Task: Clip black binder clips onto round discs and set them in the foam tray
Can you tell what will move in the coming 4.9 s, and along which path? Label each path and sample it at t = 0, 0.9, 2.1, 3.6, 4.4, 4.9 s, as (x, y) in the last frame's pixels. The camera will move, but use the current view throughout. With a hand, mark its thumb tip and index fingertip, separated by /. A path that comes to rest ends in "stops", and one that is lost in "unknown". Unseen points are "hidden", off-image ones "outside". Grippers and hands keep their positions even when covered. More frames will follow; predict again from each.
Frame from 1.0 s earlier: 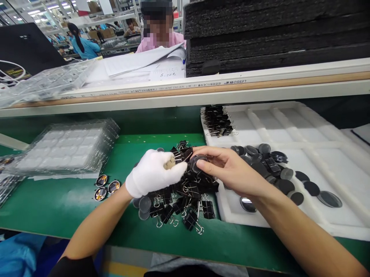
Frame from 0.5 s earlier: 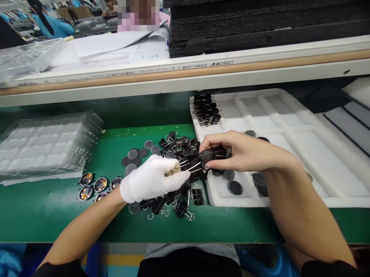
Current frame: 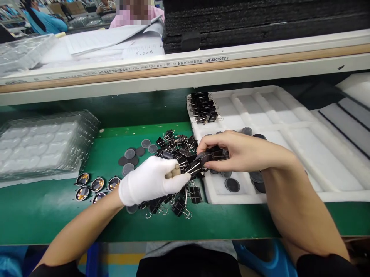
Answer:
round black disc assembly: (204, 158) (188, 154) (216, 121) hidden hidden hidden
black binder clip: (195, 165) (178, 158) (203, 123) hidden hidden hidden
round black disc assembly: hidden hidden hidden (209, 143) (190, 126) (182, 144)
black binder clip: hidden hidden hidden hidden (162, 153) (168, 137)
round case with gold interior: hidden hidden (75, 195) (117, 170) hidden hidden
left hand: (187, 175)/(168, 179) (174, 146)/(175, 170) (169, 157)/(171, 147) (121, 176)/(114, 166) (164, 159)/(153, 155) (159, 142)/(151, 149)
right hand: (207, 165)/(201, 160) (198, 154)/(183, 153) (209, 124)/(210, 120) (206, 143)/(208, 136) (187, 123)/(188, 126) (180, 143)/(178, 139)

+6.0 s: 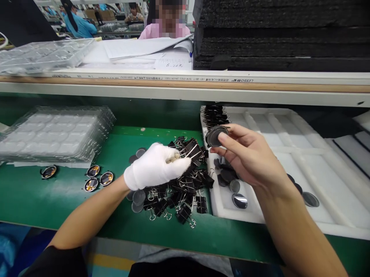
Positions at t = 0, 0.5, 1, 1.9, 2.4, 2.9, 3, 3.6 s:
round black disc assembly: (216, 137) (209, 143) (218, 136) (198, 158) (199, 167) (218, 150) (219, 159) (218, 169)
black binder clip: (193, 150) (198, 151) (206, 144) hidden hidden hidden hidden hidden
black binder clip: hidden hidden hidden (194, 143) (190, 157) (196, 157) (204, 169) (207, 174)
left hand: (187, 161)/(166, 167) (191, 163)/(172, 169) (189, 154)/(182, 164) (178, 136)/(179, 149) (187, 171)/(162, 167) (187, 167)/(167, 169) (195, 175)/(174, 177) (199, 182)/(179, 183)
right hand: (215, 138)/(212, 136) (206, 144)/(202, 142) (216, 132)/(214, 136) (193, 165)/(193, 156) (195, 176)/(192, 168) (213, 156)/(210, 148) (217, 164)/(214, 155) (217, 176)/(213, 168)

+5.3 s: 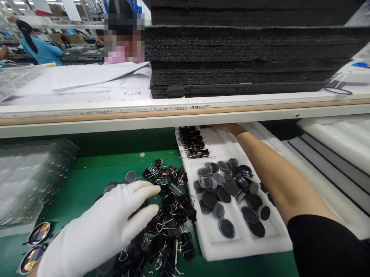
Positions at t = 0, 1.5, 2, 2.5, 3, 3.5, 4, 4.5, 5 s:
round black disc assembly: hidden hidden (230, 176) (150, 222) (162, 188) (163, 196) (169, 184) (163, 206) (167, 197)
black binder clip: hidden hidden hidden hidden hidden hidden (144, 204) (144, 189) (157, 184)
round case with gold interior: hidden (65, 263) (85, 250) (145, 196) hidden hidden hidden hidden hidden
left hand: (153, 209)/(159, 191) outside/(74, 247) (86, 248)/(86, 238) (136, 195)/(144, 174) (157, 193)/(159, 156) (158, 197)/(157, 184) (145, 219)/(134, 217) (143, 198)/(129, 203) (160, 203)/(130, 213)

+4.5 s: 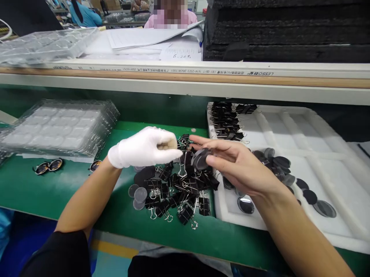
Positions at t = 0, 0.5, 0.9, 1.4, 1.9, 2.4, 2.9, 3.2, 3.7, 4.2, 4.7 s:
round black disc assembly: (202, 158) (207, 152) (209, 148) (210, 149) (223, 144) (221, 149) (218, 141) (227, 135) (219, 144) (200, 170) (219, 153)
black binder clip: (182, 146) (194, 144) (195, 141) (196, 148) (209, 161) (211, 161) (207, 148) (215, 143) hidden hidden hidden
black binder clip: hidden hidden hidden hidden hidden hidden hidden hidden (177, 154) (184, 153) (192, 148)
left hand: (180, 152)/(167, 155) (194, 160)/(168, 161) (199, 156)/(171, 159) (194, 157)/(171, 162) (200, 169)/(180, 173) (205, 171)/(183, 175) (199, 162)/(182, 166) (191, 151)/(178, 162) (176, 160)/(167, 160) (188, 157)/(173, 152) (188, 155)/(170, 160)
right hand: (203, 160)/(200, 153) (207, 148)/(204, 150) (209, 145)/(204, 145) (213, 143)/(205, 144) (222, 144)/(223, 133) (217, 150)/(218, 139) (216, 142)/(218, 134) (222, 132)/(217, 135) (211, 149)/(212, 149) (194, 177)/(195, 173) (214, 161)/(211, 158)

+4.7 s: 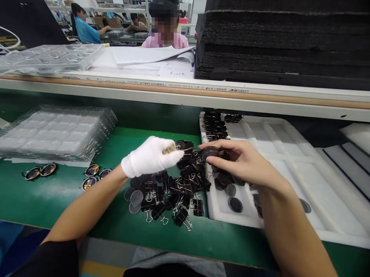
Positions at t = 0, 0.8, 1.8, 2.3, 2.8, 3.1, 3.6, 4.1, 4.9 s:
round black disc assembly: (209, 154) (213, 156) (222, 149) (230, 131) (234, 123) stops
black binder clip: (186, 149) (200, 159) (204, 152) hidden hidden hidden hidden hidden hidden
round black disc assembly: hidden hidden hidden hidden hidden hidden hidden (243, 162) (222, 169)
round case with gold interior: (105, 175) (105, 175) (105, 175) (105, 175) (105, 175) (105, 175) (104, 175) (104, 175) (193, 169)
left hand: (183, 155)/(167, 161) (196, 157)/(188, 168) (193, 156)/(192, 147) (186, 160)/(189, 153) (183, 161)/(185, 155) (183, 164)/(183, 157) (152, 152)/(155, 145) (107, 182)/(107, 168) (194, 178)/(186, 161)
right hand: (205, 160)/(203, 158) (210, 161)/(204, 160) (214, 152)/(209, 147) unknown

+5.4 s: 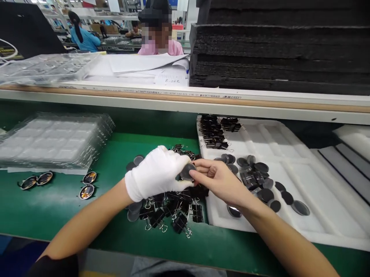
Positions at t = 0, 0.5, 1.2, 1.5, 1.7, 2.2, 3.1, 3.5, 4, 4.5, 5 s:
round black disc assembly: (188, 172) (206, 160) (200, 178) (198, 186) (193, 160) (151, 139) (145, 147) stops
black binder clip: hidden (165, 161) (189, 170) (188, 174) (154, 138) (135, 147) (138, 149) (137, 149) (136, 148) (135, 148) (133, 147)
black binder clip: hidden hidden hidden hidden hidden hidden hidden hidden hidden (162, 143) (153, 149)
left hand: (191, 178)/(184, 160) (167, 165)/(164, 158) (184, 166)/(167, 172) (186, 175)/(164, 176) (152, 139)/(140, 152) (132, 122)/(127, 134) (129, 130)/(127, 134) (130, 129)/(128, 134) (151, 144)/(152, 146) (149, 153)/(151, 150) (137, 152)/(132, 148)
right hand: (189, 173)/(184, 162) (205, 158)/(201, 158) (197, 184)/(194, 176) (197, 190)/(194, 185) (188, 162)/(185, 159) (150, 139)/(147, 138) (143, 149)/(143, 144) (144, 148)/(143, 145) (163, 156)/(160, 147) (160, 146)/(159, 143) (149, 127)/(152, 130)

